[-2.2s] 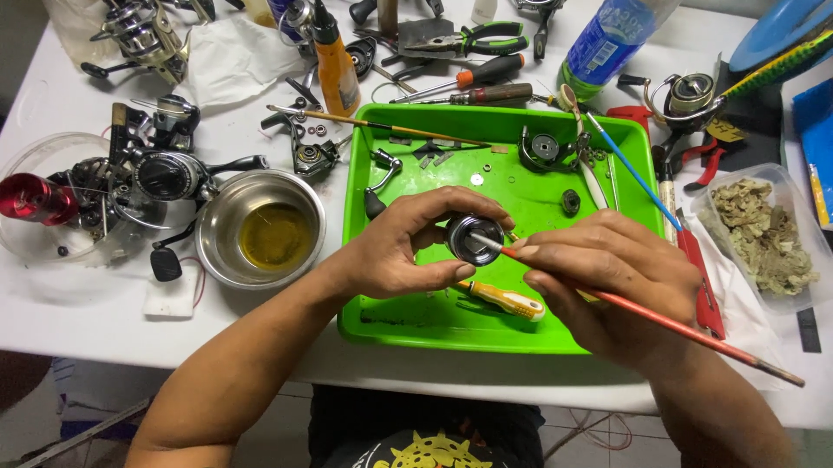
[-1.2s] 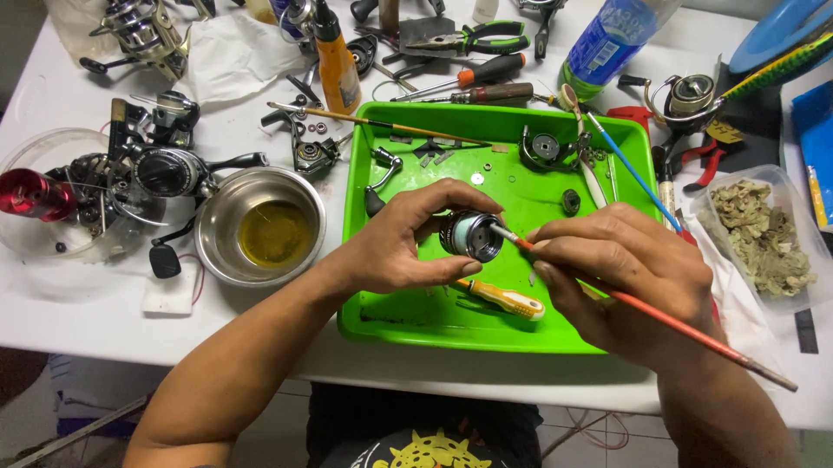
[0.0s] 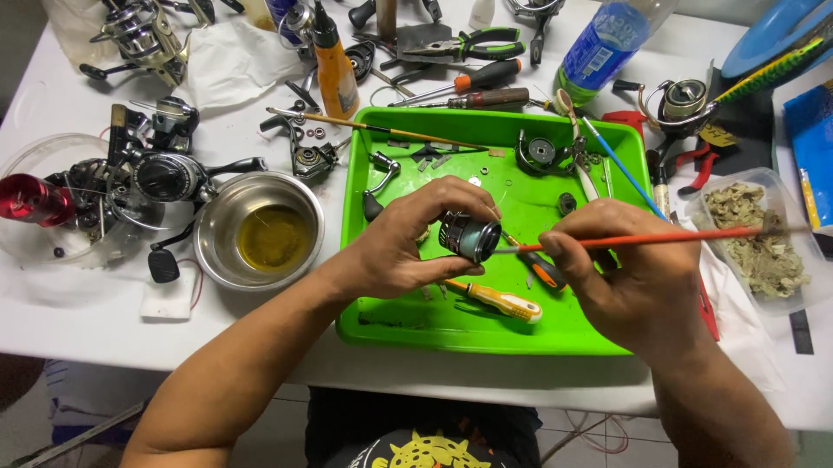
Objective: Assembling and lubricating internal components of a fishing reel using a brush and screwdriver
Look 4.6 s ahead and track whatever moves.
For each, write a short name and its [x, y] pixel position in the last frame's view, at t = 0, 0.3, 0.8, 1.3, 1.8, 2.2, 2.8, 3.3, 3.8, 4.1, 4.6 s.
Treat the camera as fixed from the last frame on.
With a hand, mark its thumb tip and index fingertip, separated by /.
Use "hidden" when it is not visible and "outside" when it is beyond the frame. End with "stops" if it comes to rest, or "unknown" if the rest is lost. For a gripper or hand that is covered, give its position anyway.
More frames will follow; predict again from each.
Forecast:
metal fishing reel spool: [470, 237] [472, 230] [469, 235] [437, 181] [429, 165] [438, 176] [445, 186] [466, 210] [450, 208] stops
red-handled paintbrush: [651, 239] hidden hidden [540, 222] [522, 262] [518, 275] [530, 278] stops
small round black drag knob: [566, 204] [566, 204] [566, 204] [566, 204] [566, 204] [566, 204] [566, 204] [566, 205] [494, 240] [479, 251] [492, 246]
left hand: [482, 264]/[490, 220] [474, 253]/[485, 206] [458, 228]/[488, 207] [444, 208]/[439, 148] [444, 196]/[419, 118] [451, 206]/[426, 125] [456, 218]/[436, 135] [472, 242]/[467, 160] [452, 231]/[464, 177] [450, 241]/[460, 182] [475, 250]/[485, 242]
right hand: [551, 237]/[557, 245] [525, 270]/[537, 249] [574, 267]/[554, 261] [579, 243]/[527, 193] [516, 272]/[512, 245] [514, 289]/[517, 264] [560, 222]/[577, 189] [559, 226]/[569, 193] [491, 266]/[489, 228] [476, 282]/[473, 236] [471, 272]/[496, 228]

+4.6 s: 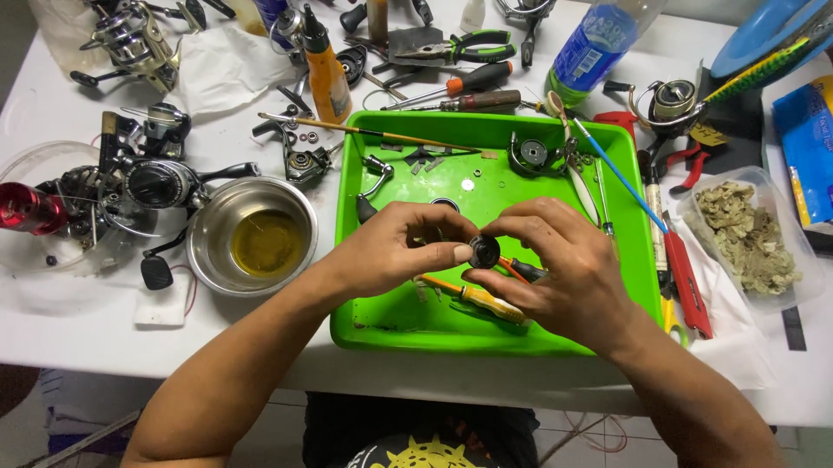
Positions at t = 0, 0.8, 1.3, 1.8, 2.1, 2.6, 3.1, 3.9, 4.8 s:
red-handled paintbrush: [519, 277] [519, 277] [519, 277] [519, 277] [526, 281] [542, 263] [575, 202] [541, 207] [628, 203]
small round black drag knob: [483, 251] [484, 252] [483, 273] [464, 233] [463, 230] [455, 237] [454, 234] [453, 232] [459, 242]
left hand: [470, 253]/[480, 244] [459, 249]/[473, 245] [462, 276]/[468, 261] [455, 243]/[458, 229] [454, 239]/[459, 225] [448, 244]/[452, 229] [447, 240]/[444, 226] [448, 241]/[447, 227] [446, 253]/[445, 239]
right hand: [466, 275]/[490, 230] [470, 278]/[486, 227] [486, 291]/[466, 251] [522, 269]/[537, 246] [504, 278]/[517, 266] [529, 254]/[528, 237] [552, 204]/[547, 198] [499, 225]/[490, 218] [562, 206]/[556, 201]

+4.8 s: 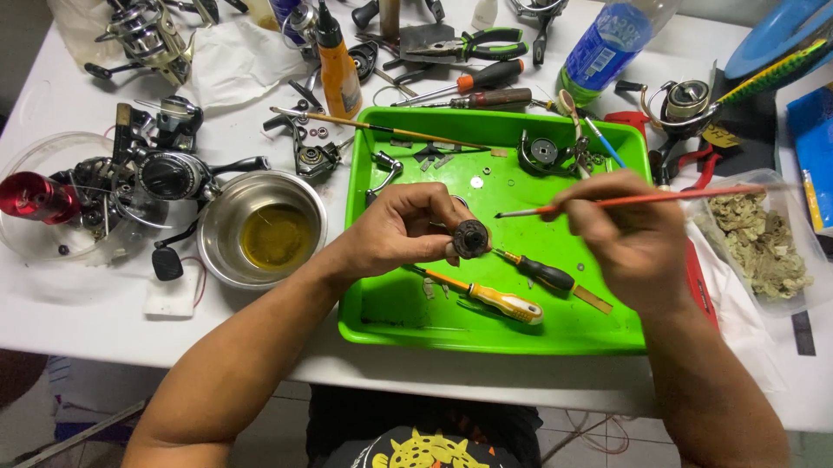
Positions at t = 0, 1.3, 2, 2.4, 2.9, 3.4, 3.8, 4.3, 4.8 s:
red-handled paintbrush: [644, 199] [653, 231] [670, 247] [685, 276] [671, 236] [660, 264] [672, 240] [547, 208] [559, 204]
left hand: [455, 249]/[454, 236] [465, 264]/[463, 248] [460, 255]/[450, 248] [452, 255]/[446, 241] [454, 261]/[453, 244] [456, 255]/[453, 240] [453, 254]/[448, 240] [456, 243]/[454, 228] [457, 245]/[455, 230]
right hand: [572, 204]/[565, 200] [570, 233]/[560, 227] [586, 245]/[574, 240] [576, 267]/[557, 261] [579, 238]/[560, 233] [578, 252]/[555, 245] [597, 224]/[576, 224] [507, 222]/[503, 217] [516, 215]/[513, 214]

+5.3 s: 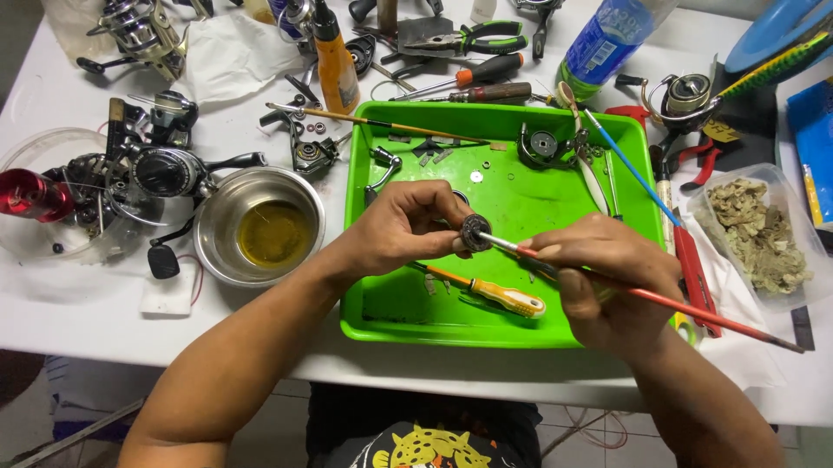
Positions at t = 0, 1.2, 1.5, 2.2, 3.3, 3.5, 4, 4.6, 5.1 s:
red-handled paintbrush: [640, 292] [605, 319] [631, 319] [657, 251] [661, 280] [653, 287] [653, 283] [629, 333] [662, 269]
right hand: [563, 264]/[545, 258] [538, 282]/[534, 262] [553, 278]/[549, 262] [588, 244]/[566, 245] [581, 259]/[566, 256] [562, 265]/[546, 268] [565, 266]/[544, 265] [542, 298]/[533, 279] [578, 248]/[560, 250]

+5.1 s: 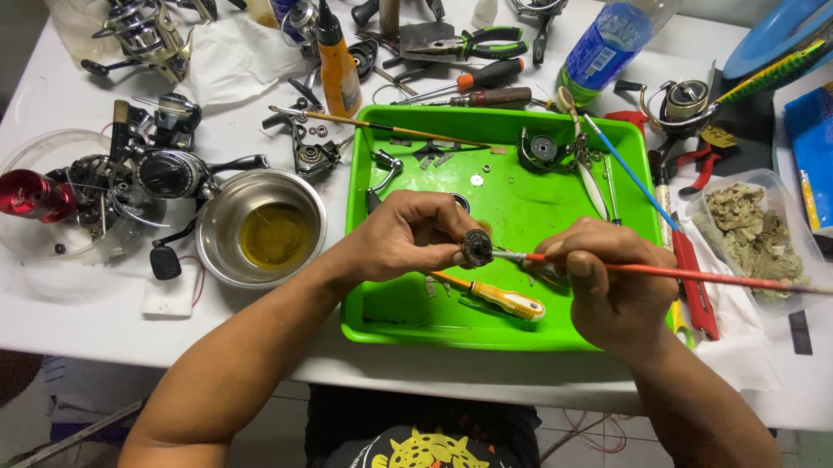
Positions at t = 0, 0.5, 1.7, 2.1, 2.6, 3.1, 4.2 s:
red-handled paintbrush: [660, 272] [642, 306] [619, 353] [650, 240] [641, 242] [655, 260] [659, 249]
small round black drag knob: [476, 247] [483, 253] [482, 251] [481, 272] [482, 277] [480, 271] [477, 257]
left hand: [464, 258]/[461, 245] [468, 261]/[468, 252] [471, 260]/[477, 250] [470, 281]/[475, 268] [470, 285]/[477, 273] [469, 280]/[472, 270] [464, 265]/[465, 253]
right hand: [578, 251]/[559, 253] [562, 281]/[538, 272] [532, 312]/[524, 286] [584, 239]/[553, 247] [584, 243]/[557, 254] [582, 247]/[555, 255] [595, 244]/[561, 255]

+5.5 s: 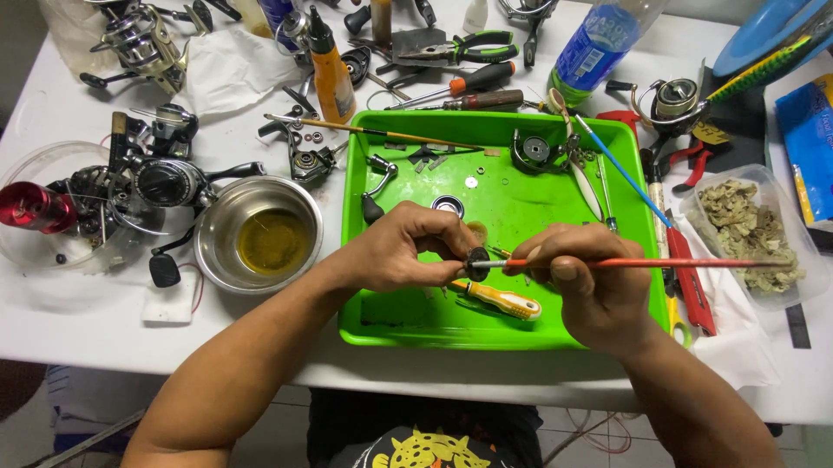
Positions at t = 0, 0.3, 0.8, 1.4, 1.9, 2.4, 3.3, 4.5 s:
red-handled paintbrush: [631, 263] [640, 256] [637, 270] [637, 289] [635, 306] [609, 323] [611, 278] [631, 258]
right hand: [558, 257]/[530, 258] [566, 244]/[544, 249] [556, 252]/[539, 258] [560, 271]/[532, 270] [554, 278]/[536, 276] [535, 300]/[517, 282] [554, 269]/[531, 267] [560, 247]/[537, 257]

